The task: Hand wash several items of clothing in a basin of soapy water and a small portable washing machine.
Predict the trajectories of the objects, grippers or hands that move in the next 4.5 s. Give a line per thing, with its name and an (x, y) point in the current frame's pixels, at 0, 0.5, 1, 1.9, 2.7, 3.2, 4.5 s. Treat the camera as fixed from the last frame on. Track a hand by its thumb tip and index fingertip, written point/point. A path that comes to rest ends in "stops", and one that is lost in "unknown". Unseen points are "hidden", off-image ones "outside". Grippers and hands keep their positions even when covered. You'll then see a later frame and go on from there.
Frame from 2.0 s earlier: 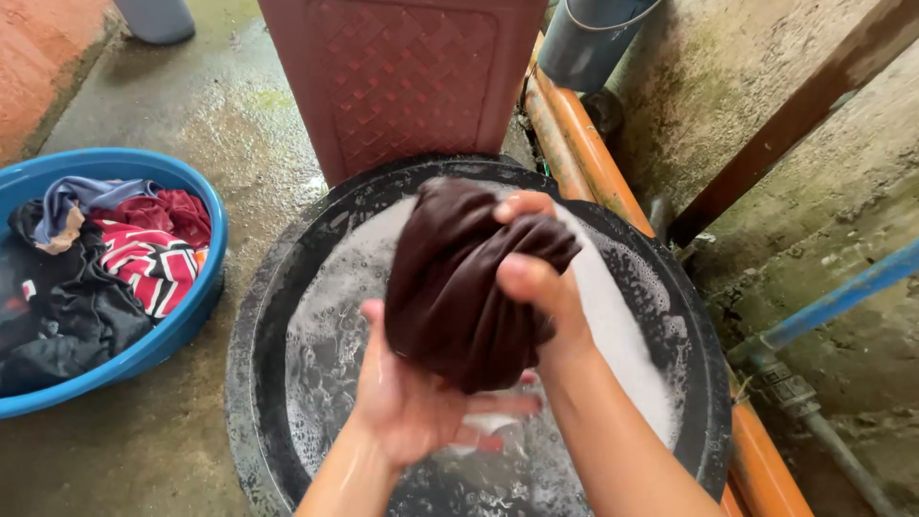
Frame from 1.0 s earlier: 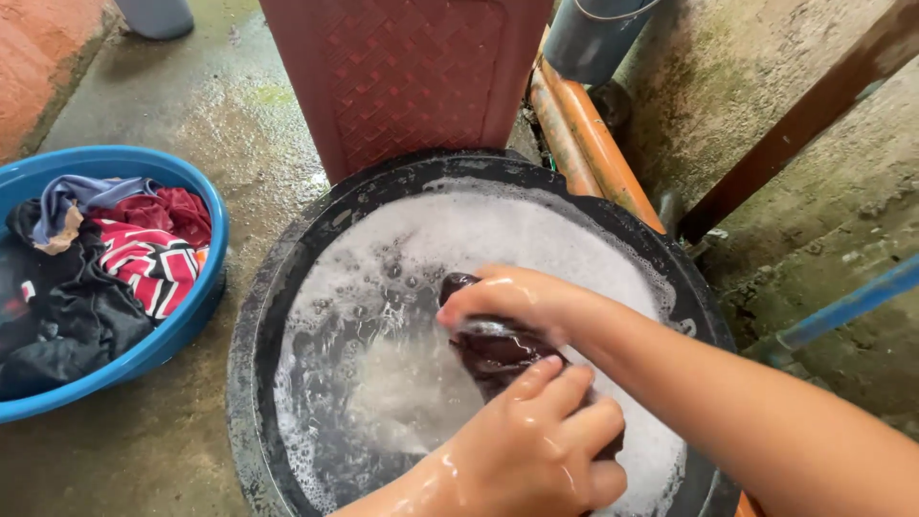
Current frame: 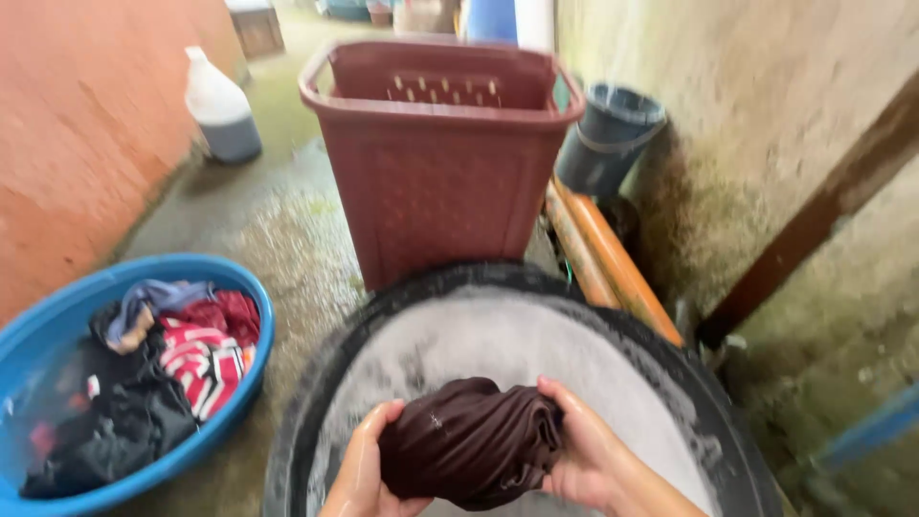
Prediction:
dark brown garment: (470, 442) (444, 92) hidden hidden hidden hidden hidden
small white cloth: outside (477, 514) (470, 502) (443, 480) (474, 486) (448, 493) outside
left hand: (393, 400)/(433, 407) (381, 180)/(311, 158) (450, 513)/(429, 449) (419, 455)/(454, 448) (443, 482)/(441, 490) (428, 514)/(446, 515) (486, 471)/(466, 468)
right hand: (545, 371)/(511, 402) (545, 147)/(542, 175) (484, 466)/(518, 431) (404, 472)/(422, 488) (487, 515)/(513, 492) (408, 516)/outside outside

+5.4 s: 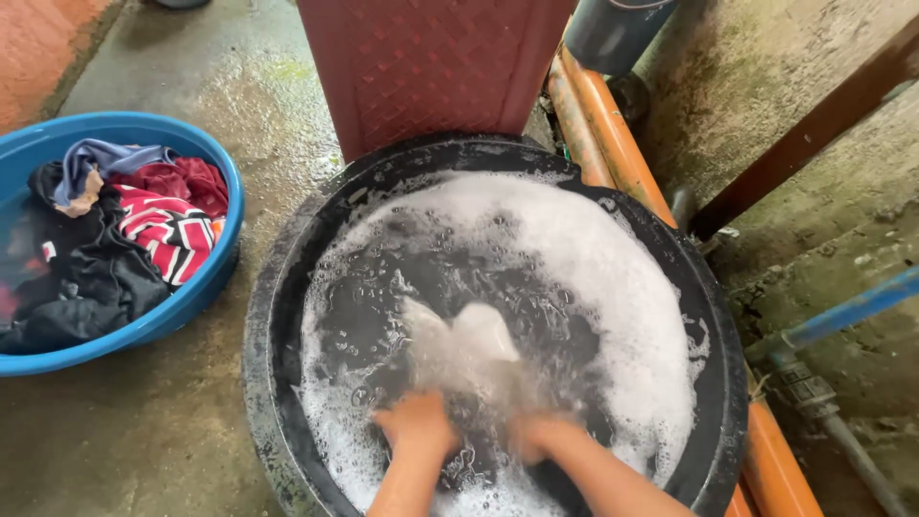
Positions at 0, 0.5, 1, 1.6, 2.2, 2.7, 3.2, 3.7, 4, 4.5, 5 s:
small white cloth: (467, 356) (478, 284) (525, 289) (484, 303) (480, 408) (433, 336) outside hidden hidden hidden hidden
left hand: (457, 435)/(427, 368) (448, 286)/(442, 272) (472, 340)/(450, 317) (472, 280)/(464, 254) (558, 463)/(541, 461) (355, 305)/(397, 305) (322, 184)/(374, 171) (359, 267)/(359, 247) (302, 330)/(306, 272) (320, 294)/(316, 264) (325, 303)/(315, 280)
right hand: (500, 414)/(505, 403) (550, 266)/(525, 266) (546, 250)/(545, 239) (533, 254)/(503, 268) (443, 375)/(451, 385) (477, 319)/(458, 319) outside (464, 241)/(490, 220) (537, 278)/(564, 254) (506, 353)/(517, 336) (520, 410)/(524, 397)

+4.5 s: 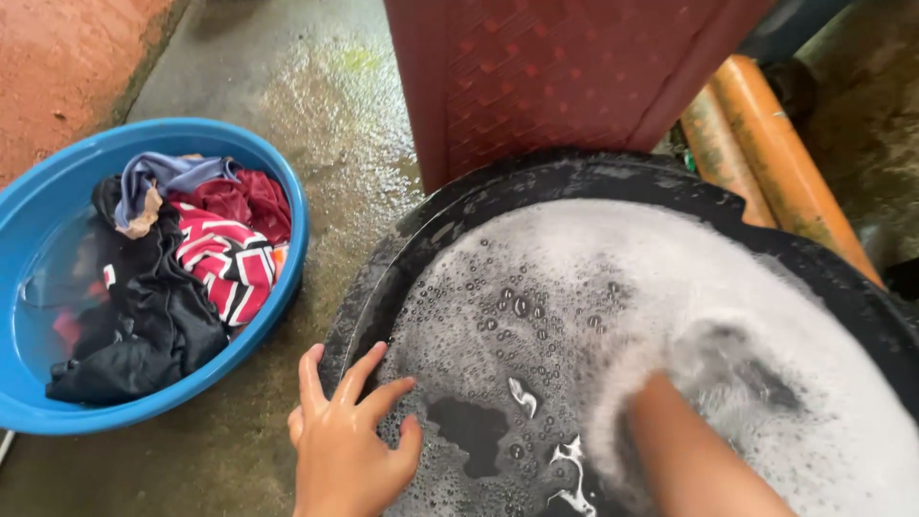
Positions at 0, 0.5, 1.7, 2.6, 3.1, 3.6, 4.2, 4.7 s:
left hand: (411, 424)/(409, 379) (416, 432)/(405, 393) outside/(620, 494) (586, 503)/(560, 470) (501, 470)/(493, 490) (534, 504)/(509, 479) outside/(576, 448) outside
right hand: (614, 448)/(627, 422) outside/(630, 498) (606, 443)/(598, 463) (577, 472)/(523, 422) (512, 435)/(507, 468) (509, 437)/(533, 466) outside outside

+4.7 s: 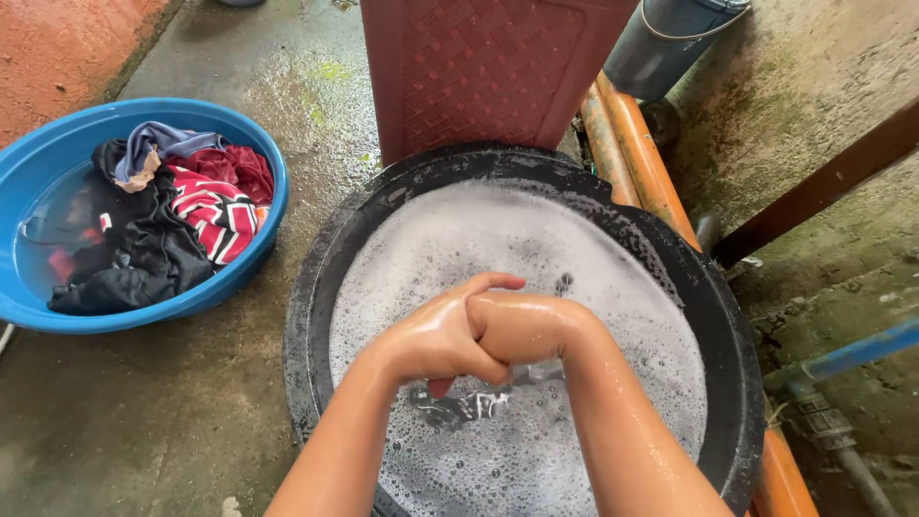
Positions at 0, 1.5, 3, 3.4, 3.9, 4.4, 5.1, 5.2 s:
left hand: (500, 387)/(525, 286) (461, 260)/(446, 227) unknown
right hand: (489, 380)/(446, 385) (478, 274)/(483, 267) unknown

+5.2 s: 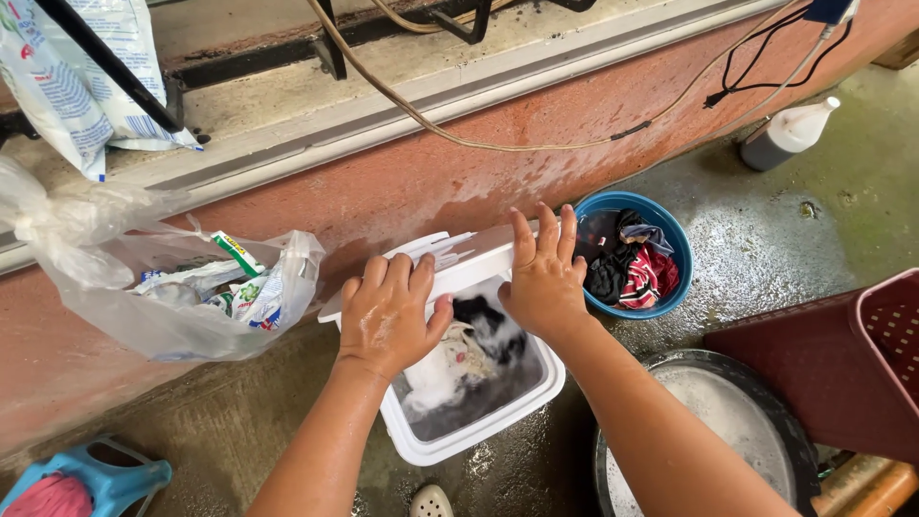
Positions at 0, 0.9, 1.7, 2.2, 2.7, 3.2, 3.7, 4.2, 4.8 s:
white washing machine lid: (457, 261) (455, 260) (456, 261) (457, 259) (457, 263) (455, 266) (456, 332) (437, 347) (447, 354)
left hand: (444, 299)/(427, 262) (442, 300)/(425, 253) (439, 289)/(420, 242) (444, 287)/(424, 242) (443, 286)/(424, 244) (440, 300)/(421, 256) (458, 399)/(454, 351) (441, 423)/(445, 391) (561, 409)/(533, 348)
right hand: (508, 290)/(518, 208) (508, 290)/(513, 209) (503, 277)/(510, 196) (506, 277)/(512, 194) (505, 275)/(510, 192) (502, 288)/(507, 213) (539, 361)/(532, 326) (542, 408)/(542, 364) (551, 381)/(564, 351)

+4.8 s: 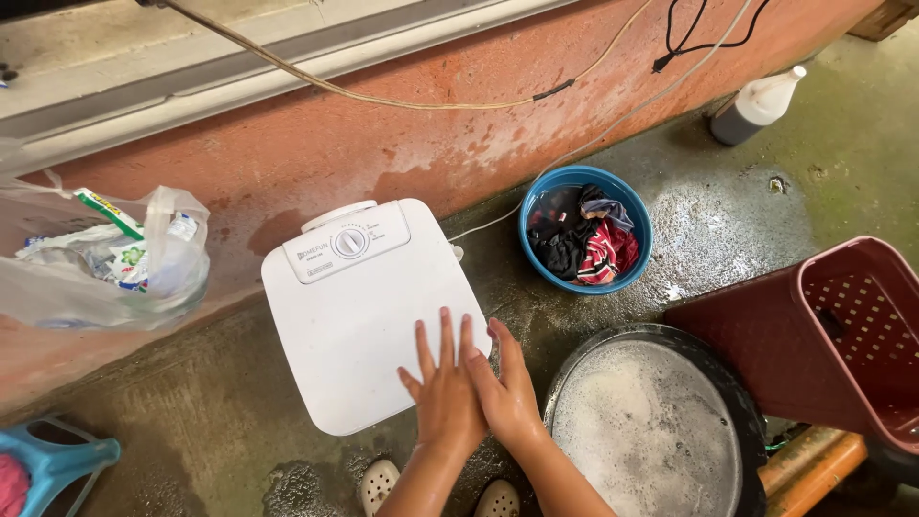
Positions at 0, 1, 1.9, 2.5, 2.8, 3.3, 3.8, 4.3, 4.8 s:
pink cloth: (10, 484) (10, 484) (10, 484) (10, 484) (10, 484) outside outside outside outside
left hand: (487, 382)/(460, 317) (388, 405)/(380, 377) outside outside outside outside outside outside outside
right hand: (474, 353)/(493, 321) (399, 358)/(381, 379) outside outside outside outside outside outside outside

